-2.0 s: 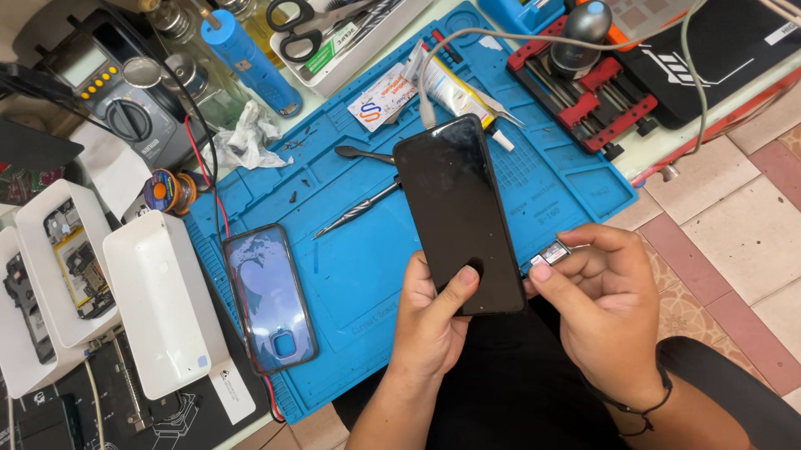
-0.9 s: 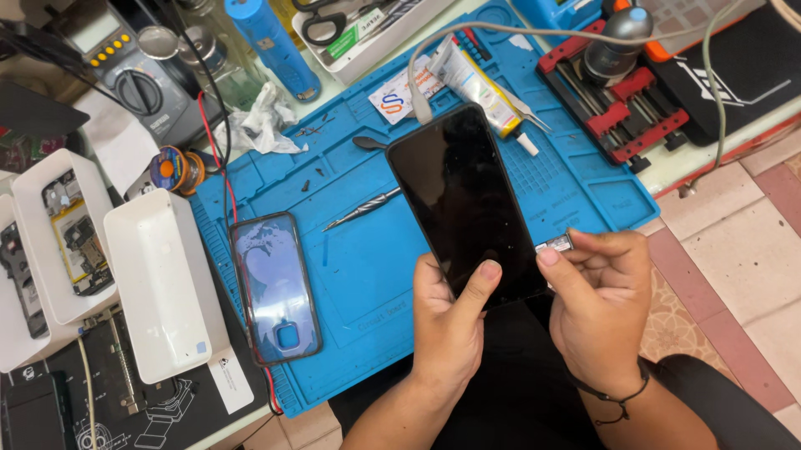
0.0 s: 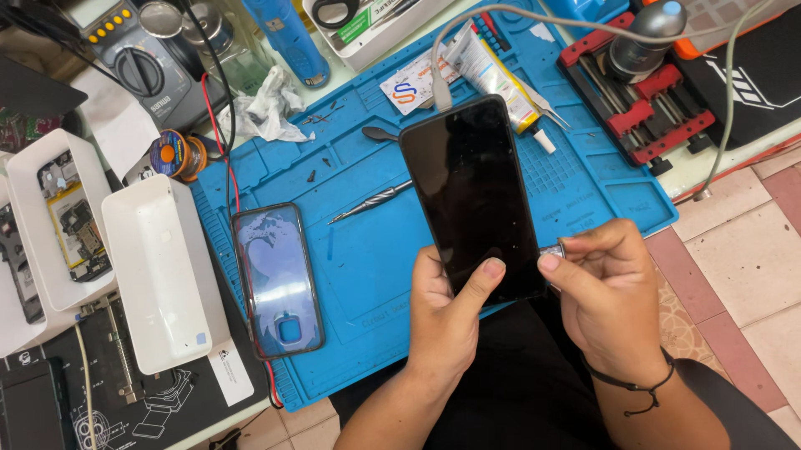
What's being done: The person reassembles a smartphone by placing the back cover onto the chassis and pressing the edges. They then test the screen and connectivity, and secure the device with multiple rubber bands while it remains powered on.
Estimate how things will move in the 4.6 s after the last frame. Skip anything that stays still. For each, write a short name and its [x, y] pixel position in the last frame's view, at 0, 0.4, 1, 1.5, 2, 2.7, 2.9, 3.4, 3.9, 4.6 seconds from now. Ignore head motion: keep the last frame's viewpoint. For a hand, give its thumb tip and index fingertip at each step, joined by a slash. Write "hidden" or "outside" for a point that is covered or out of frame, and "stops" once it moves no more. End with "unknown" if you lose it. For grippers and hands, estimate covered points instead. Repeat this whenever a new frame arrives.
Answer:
black smartphone: [472, 202] [467, 194] [450, 230] [398, 286] [359, 350] [332, 376] [334, 387] [348, 359] [336, 349] [339, 340]
grey charging cable: [582, 25] [579, 26] [585, 38] [626, 86] [676, 116] [645, 126] stops
left hand: [493, 265]/[473, 245] [485, 253]/[470, 237] [454, 288]/[441, 263] [368, 350]/[358, 332] [303, 384]/[297, 364] [269, 399]/[278, 376] [261, 414]/[270, 376] [248, 406]/[234, 307] [295, 383]/[202, 311] [266, 351]/[237, 299]
right hand: [551, 257]/[576, 248] [532, 279]/[540, 251] [498, 312]/[512, 291] [491, 296]/[494, 261] [465, 336]/[443, 316] [392, 392]/[348, 328] [343, 408]/[321, 354] [464, 334]/[363, 310] [444, 326]/[358, 307] [445, 323]/[358, 289]

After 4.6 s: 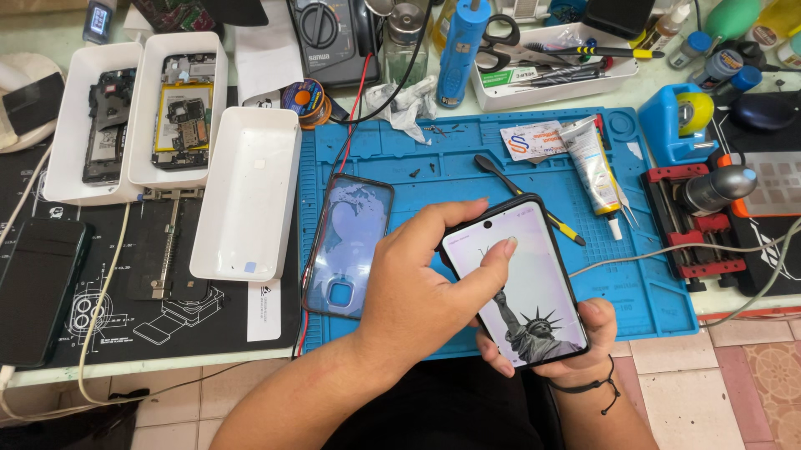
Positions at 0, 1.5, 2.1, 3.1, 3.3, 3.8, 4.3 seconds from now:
black smartphone: [516, 283] [528, 273] [520, 261] [516, 267] [524, 260] stops
left hand: [512, 253]/[482, 210] [476, 222]/[477, 203] [505, 262]/[461, 183] [530, 201]/[494, 200] [523, 205]/[497, 184] [507, 245]/[476, 181] [499, 240]/[479, 181]
right hand: [597, 305]/[500, 260] [604, 299]/[505, 256] [592, 288]/[505, 247] [585, 291]/[488, 258] [594, 284]/[500, 252] stops

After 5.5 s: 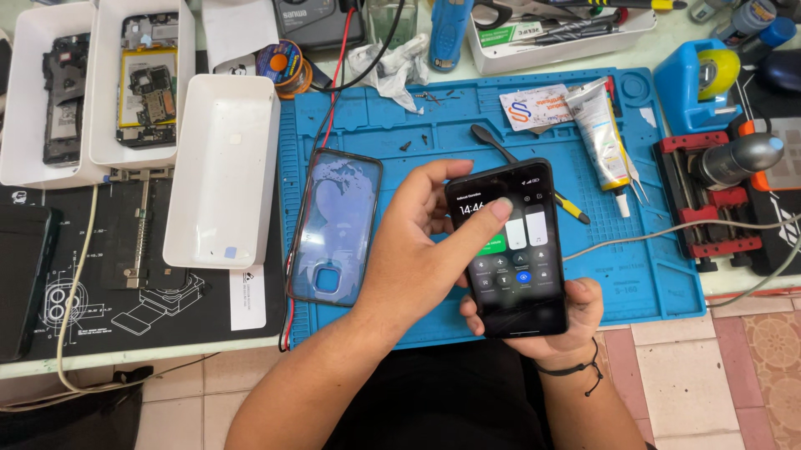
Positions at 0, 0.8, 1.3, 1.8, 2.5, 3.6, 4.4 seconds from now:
black smartphone: [507, 250] [508, 244] [509, 243] [510, 242] [510, 241] [460, 223] [435, 217]
left hand: [500, 217]/[469, 169] [483, 217]/[469, 159] [489, 224]/[469, 156] [471, 212]/[443, 140] [475, 242]/[460, 190] [409, 232]/[444, 218] [385, 223]/[420, 211]
right hand: [583, 281]/[489, 241] [599, 277]/[487, 236] [621, 263]/[493, 227] [618, 261]/[489, 234] [603, 271]/[490, 242] [498, 256]/[495, 213] [488, 239]/[480, 210]

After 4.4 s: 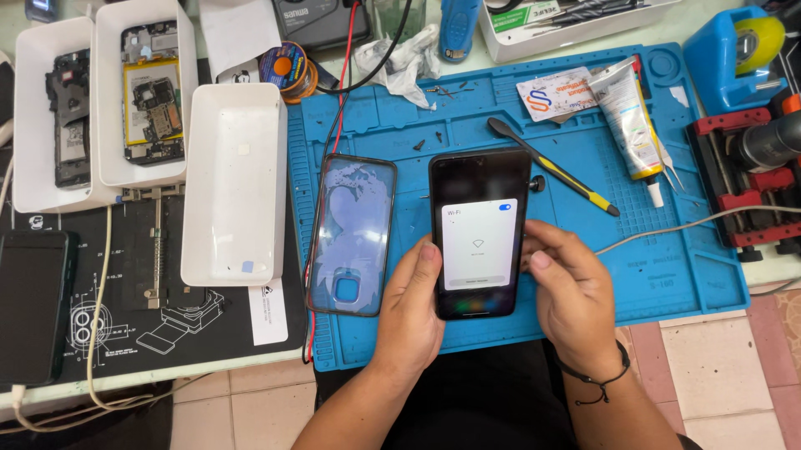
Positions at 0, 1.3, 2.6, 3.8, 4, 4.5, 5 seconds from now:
black smartphone: [478, 235] [495, 224] [487, 217] [483, 221] [482, 219] [483, 220] [489, 220]
left hand: [426, 246]/[461, 229] [443, 235]/[473, 215] stops
right hand: [537, 255]/[525, 223] [538, 251]/[537, 215] [522, 270]/[531, 205] [518, 277]/[527, 215] [518, 275]/[526, 215] [527, 264]/[526, 217] [530, 261]/[532, 214]

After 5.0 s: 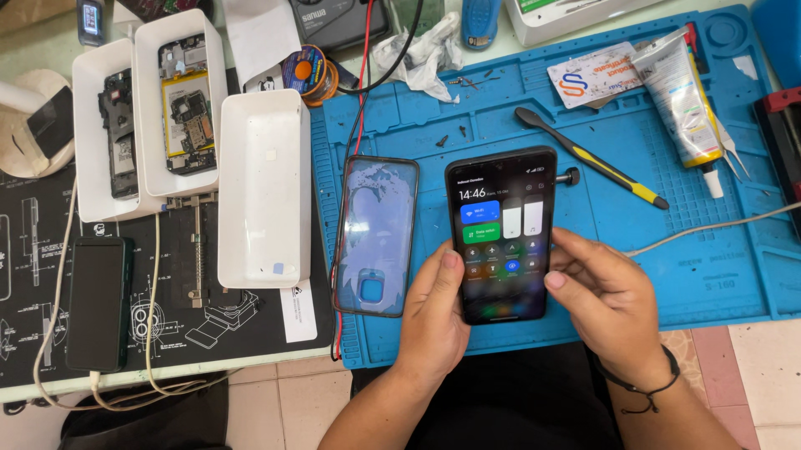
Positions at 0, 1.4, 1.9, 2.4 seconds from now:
black smartphone: [501, 235] [490, 261] [493, 256] [498, 256]
left hand: [446, 253]/[484, 233] [434, 275]/[477, 251] [437, 272]/[480, 250] [468, 287]/[485, 251]
right hand: [547, 278]/[549, 227] [556, 326]/[565, 242] [519, 320]/[527, 256] [533, 304]/[540, 265]

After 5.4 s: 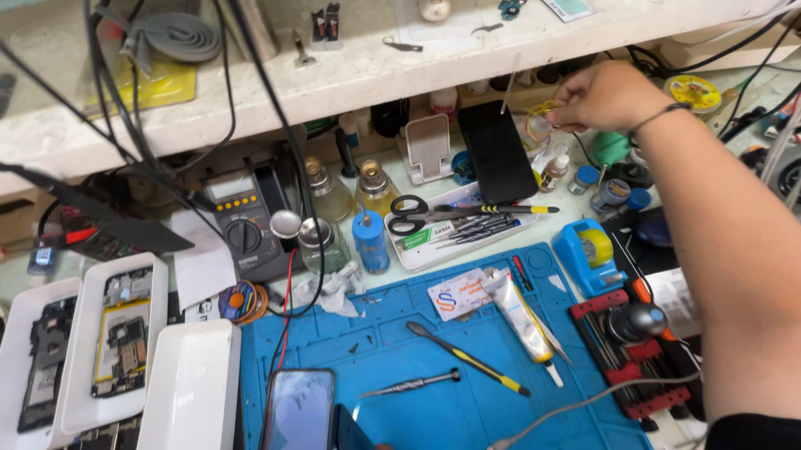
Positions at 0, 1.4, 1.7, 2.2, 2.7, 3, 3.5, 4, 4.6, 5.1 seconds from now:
black smartphone: [350, 432] outside outside outside outside outside outside outside outside outside
bunch of rubber bands: [541, 122] outside outside outside outside outside outside outside outside outside
left hand: outside/[396, 419] outside outside outside outside outside outside outside outside outside
right hand: [542, 124]/[555, 115] outside outside outside outside outside outside outside outside outside

